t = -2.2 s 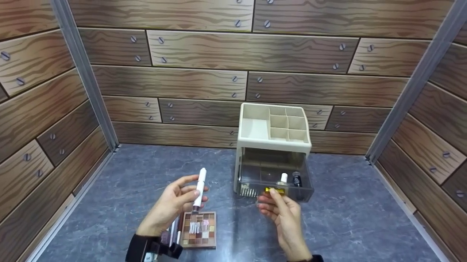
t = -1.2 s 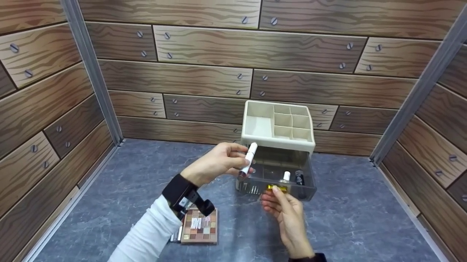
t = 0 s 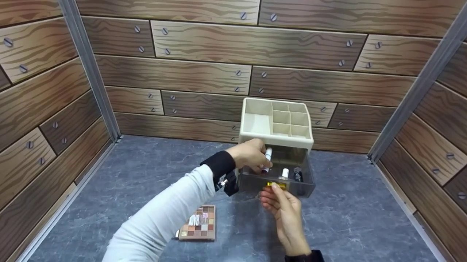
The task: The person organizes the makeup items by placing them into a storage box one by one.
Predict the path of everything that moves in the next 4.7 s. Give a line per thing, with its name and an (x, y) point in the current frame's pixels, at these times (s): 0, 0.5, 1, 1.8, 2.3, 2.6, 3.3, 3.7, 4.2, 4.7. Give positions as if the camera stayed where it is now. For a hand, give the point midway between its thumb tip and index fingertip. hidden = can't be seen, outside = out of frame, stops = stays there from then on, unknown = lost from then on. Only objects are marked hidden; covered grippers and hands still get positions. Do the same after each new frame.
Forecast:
white cosmetic tube: (267, 160) (281, 170) (278, 168) stops
purple nail polish bottle with white cap: (164, 225) (164, 225) (164, 225) (164, 225) (164, 225) (164, 225) (164, 222) (165, 221) (160, 218) (166, 208)
left hand: (275, 168) (279, 171) (280, 173) (246, 158) (200, 173) (184, 186) (175, 214) (176, 219) (171, 216) (179, 202)

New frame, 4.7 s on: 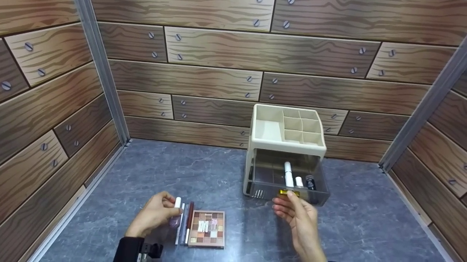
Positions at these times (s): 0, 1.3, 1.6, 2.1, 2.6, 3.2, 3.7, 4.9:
purple nail polish bottle with white cap: (176, 213) (207, 189) (224, 180) (245, 171) (262, 166) (272, 169) (274, 173) (279, 179)
left hand: (188, 208) (219, 179) (233, 170) (253, 162) (269, 158) (280, 161) (282, 169) (281, 170)

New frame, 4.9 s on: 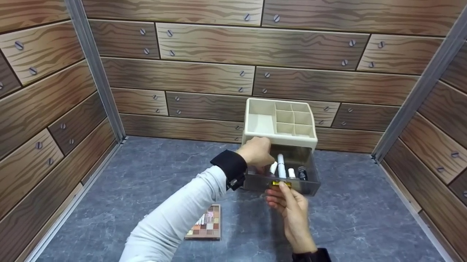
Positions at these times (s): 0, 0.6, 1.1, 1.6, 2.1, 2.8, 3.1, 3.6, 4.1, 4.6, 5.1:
clear drawer with gold handle: (282, 172) (282, 172) (281, 172) (282, 172) (281, 171) (281, 174) (280, 172) (280, 167) (279, 162) (277, 154) (279, 151)
left hand: (274, 162) (253, 152) (238, 147) (253, 120) (263, 128) stops
right hand: (282, 186) (283, 187) (282, 186) (282, 187) (282, 188) (281, 189) (281, 187) (279, 181) (281, 172) (279, 160) (278, 152)

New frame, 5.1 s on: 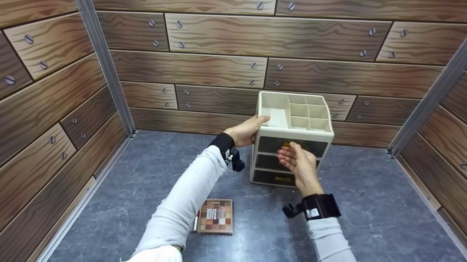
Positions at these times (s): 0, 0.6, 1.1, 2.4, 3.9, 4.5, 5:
clear drawer with gold handle: (282, 164) (287, 164) (287, 164) (289, 179) (290, 188) stops
left hand: (275, 121) (276, 120) (275, 120) (275, 120) (217, 162) (199, 194) (196, 204)
right hand: (293, 147) (289, 166) (291, 166) (292, 190) (292, 199) stops

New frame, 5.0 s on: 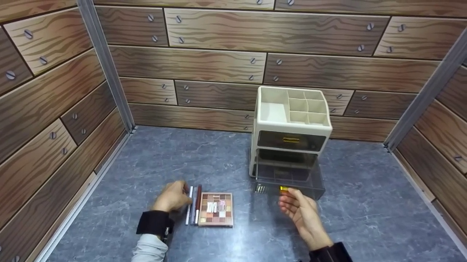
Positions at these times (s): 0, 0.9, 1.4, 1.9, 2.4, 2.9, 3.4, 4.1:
thin white makeup pencil: (189, 205) (187, 202) (188, 198) (194, 190) (201, 184) (212, 184) (236, 177) (256, 173)
left hand: (197, 198) (195, 200) (197, 196) (203, 187) (210, 181) (221, 181) (244, 175) (264, 171)

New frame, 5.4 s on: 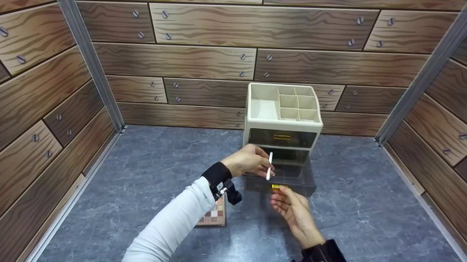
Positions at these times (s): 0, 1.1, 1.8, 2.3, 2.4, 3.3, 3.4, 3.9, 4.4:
thin white makeup pencil: (269, 166) (277, 167) (300, 174) stops
left hand: (277, 165) (282, 169) (286, 171) (278, 161) (273, 159) (227, 168) (217, 170) (200, 184) (194, 198)

